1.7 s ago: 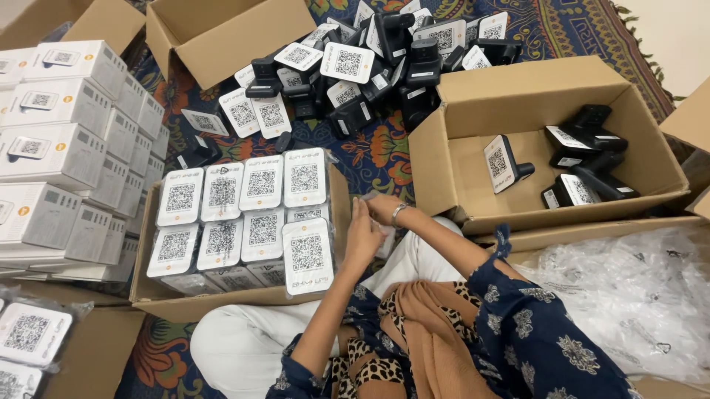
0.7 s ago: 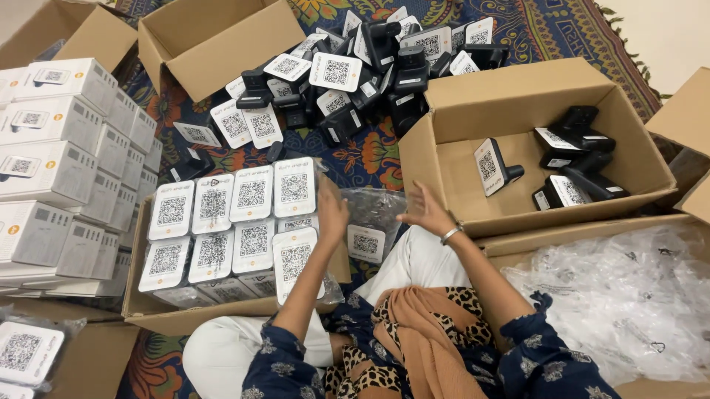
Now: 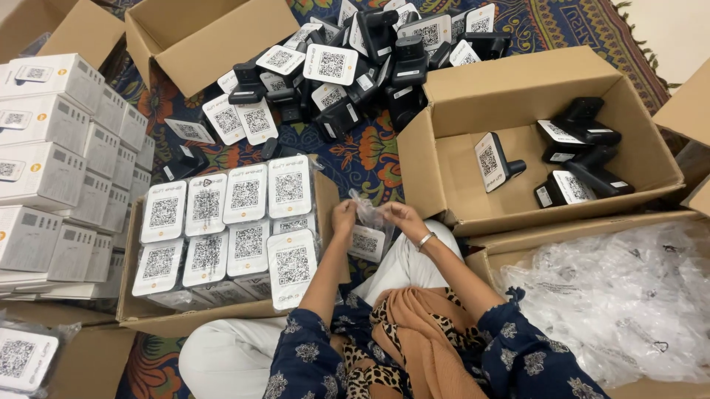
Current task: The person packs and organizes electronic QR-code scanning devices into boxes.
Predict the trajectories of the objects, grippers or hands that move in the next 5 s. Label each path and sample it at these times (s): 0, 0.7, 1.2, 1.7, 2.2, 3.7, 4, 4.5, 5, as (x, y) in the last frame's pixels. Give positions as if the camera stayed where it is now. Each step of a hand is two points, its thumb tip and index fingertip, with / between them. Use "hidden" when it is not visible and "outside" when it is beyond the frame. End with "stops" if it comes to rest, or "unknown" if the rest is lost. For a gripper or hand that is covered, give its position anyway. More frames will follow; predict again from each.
QR-code device in clear plastic bag: (366, 241) (371, 241) (372, 237) (355, 212) (244, 267) (243, 279) stops
clear plastic bag: hidden hidden hidden hidden hidden hidden hidden (575, 305) (536, 254)
left hand: (354, 201)/(360, 205) (356, 216)/(360, 200) (371, 233)/(362, 219) (334, 182)/(329, 186) (226, 254)/(212, 243) (263, 254)/(252, 234) (381, 212)/(379, 190) (547, 286)/(557, 268) (514, 250)/(510, 211)
right hand: (383, 213)/(377, 211) (373, 215)/(375, 212) (378, 201)/(369, 203) (367, 226)/(371, 183) (251, 276)/(263, 241) (269, 286)/(267, 257) (416, 220)/(404, 215) (565, 312)/(596, 288) (573, 261)/(573, 253)

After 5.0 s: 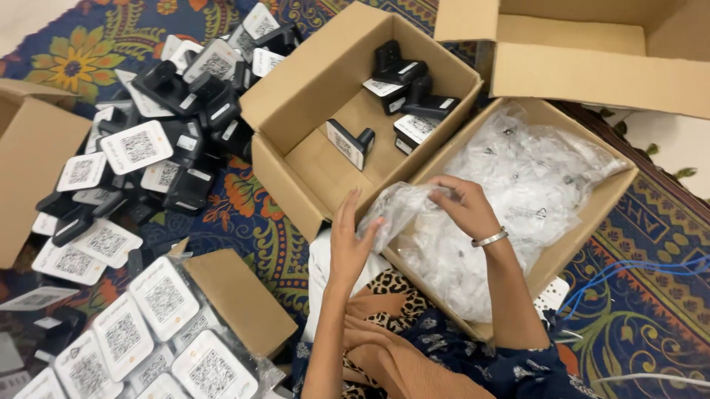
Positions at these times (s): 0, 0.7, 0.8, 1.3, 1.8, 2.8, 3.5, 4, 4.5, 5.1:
clear plastic bag: (399, 211) (260, 280) (266, 277) (241, 285) (237, 274) (291, 270) (295, 284) (315, 312) (321, 309) (311, 303)
left hand: (380, 219)/(357, 189) (216, 304)/(171, 304) (209, 297)/(212, 297) (149, 334)/(165, 328) (169, 326)/(178, 321) (240, 310)/(217, 294) (220, 299)/(214, 298) (220, 299)/(215, 292) (233, 295)/(238, 285) (254, 286)/(261, 286)
right hand: (428, 197)/(426, 189) (313, 251)/(300, 248) (308, 252)/(300, 255) (325, 225)/(326, 225) (309, 251)/(317, 248) (329, 279)/(316, 243) (313, 296)/(289, 274) (289, 328)/(265, 279) (289, 327)/(265, 255) (281, 322)/(254, 258)

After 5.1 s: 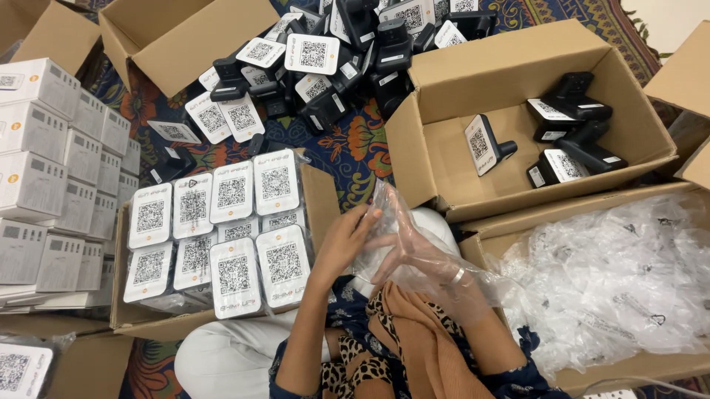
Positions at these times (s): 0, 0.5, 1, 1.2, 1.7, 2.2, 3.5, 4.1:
black device with white QR-code face: (483, 145) (483, 145) (483, 145) (483, 145) (477, 144) (492, 133) (430, 226) (379, 219)
clear plastic bag: (419, 253) (379, 209) (365, 187) (364, 198) (412, 197) (385, 195) (383, 212) (356, 208)
left hand: (377, 211)/(376, 216) (313, 170)/(304, 181) (421, 226)/(391, 185) (401, 209)/(398, 190) (385, 196)/(393, 188) (363, 193)/(370, 184) (369, 217)/(383, 190) (405, 231)/(413, 201)
right hand: (406, 249)/(389, 190) (423, 233)/(423, 193) (414, 226)/(427, 179) (414, 215)/(420, 176) (465, 130)/(491, 110) (493, 124)/(509, 112) (464, 233)/(453, 213) (418, 225)/(411, 207)

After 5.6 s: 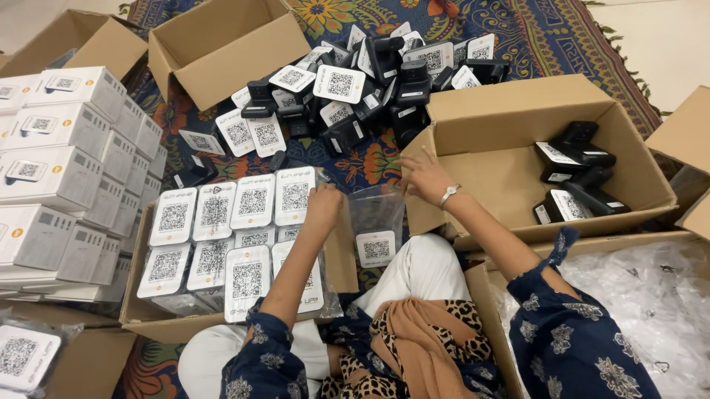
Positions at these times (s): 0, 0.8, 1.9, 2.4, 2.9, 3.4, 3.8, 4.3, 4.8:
black device with white QR-code face: (376, 248) (376, 245) (381, 230) (293, 227) (218, 273) (237, 269) (237, 269) (205, 286) (205, 286)
clear plastic bag: (376, 222) (374, 228) (381, 230) (293, 227) (218, 273) (237, 269) (237, 269) (205, 286) (205, 286)
left hand: (337, 205)/(338, 204) (361, 209)/(365, 211) (372, 218)/(360, 206) (256, 208)/(256, 207) (186, 261)/(195, 261) (196, 249)/(193, 244) (202, 249)/(200, 245) (298, 208)/(298, 198) (560, 262)/(567, 253)
right hand: (414, 198)/(410, 196) (380, 216)/(373, 209) (380, 208)/(374, 197) (285, 237)/(282, 209) (196, 327)/(194, 266) (211, 320)/(208, 265) (214, 317)/(212, 267) (332, 237)/(325, 220) (626, 291)/(638, 291)

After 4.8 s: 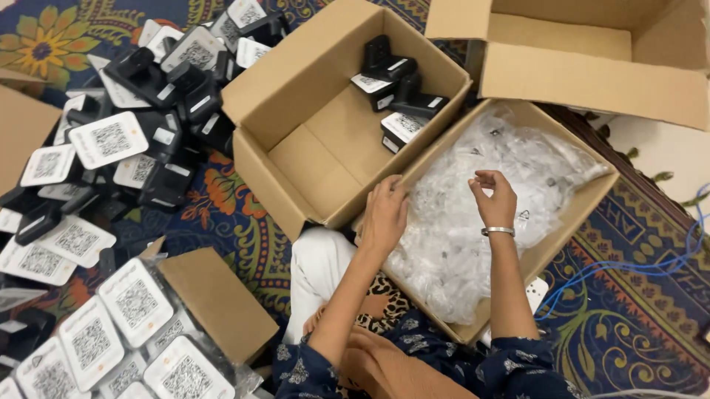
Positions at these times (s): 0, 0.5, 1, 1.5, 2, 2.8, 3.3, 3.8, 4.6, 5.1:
clear plastic bag: hidden (468, 186) (312, 217) (215, 298) (223, 275) (192, 299) (205, 307) (166, 268) (269, 260) (287, 222)
left hand: (405, 200)/(405, 189) (396, 212)/(397, 201) (331, 229)/(315, 213) (146, 343)/(148, 309) (157, 343)/(165, 340) (154, 345)/(149, 313) (128, 368)/(108, 340) (189, 309)/(158, 294) (271, 273)/(238, 249) (312, 210)/(315, 186)
right hand: (470, 181)/(478, 174) (460, 184)/(464, 183) (321, 222)/(313, 218) (251, 267)/(246, 261) (278, 224)/(270, 224) (271, 229)/(268, 229) (279, 241)/(280, 226) (228, 317)/(215, 242) (287, 236)/(269, 231) (359, 136)/(363, 122)

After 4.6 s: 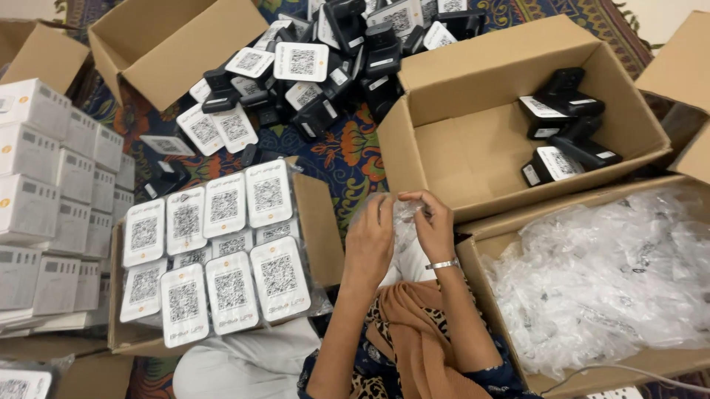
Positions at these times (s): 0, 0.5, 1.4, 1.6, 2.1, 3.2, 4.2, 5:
clear plastic bag: (397, 219) (433, 196) (422, 211) (409, 212) (380, 213) (336, 229) (357, 212) (351, 237)
black device with white QR-code face: (550, 165) (550, 163) (456, 175) (446, 180) (452, 178) (399, 226) (365, 213) (356, 252)
left hand: (398, 230)/(387, 196) (458, 196)/(474, 177) (409, 201)/(420, 188) (393, 203)/(404, 184) (353, 207)/(359, 181) (357, 226)/(364, 195) (386, 241)/(397, 201) (325, 231)/(320, 197)
right hand: (416, 209)/(403, 197) (514, 156)/(523, 145) (454, 177)/(467, 152) (433, 193)/(429, 156) (465, 173)/(467, 159) (415, 218)/(411, 216) (392, 222)/(391, 211) (354, 220)/(354, 218)

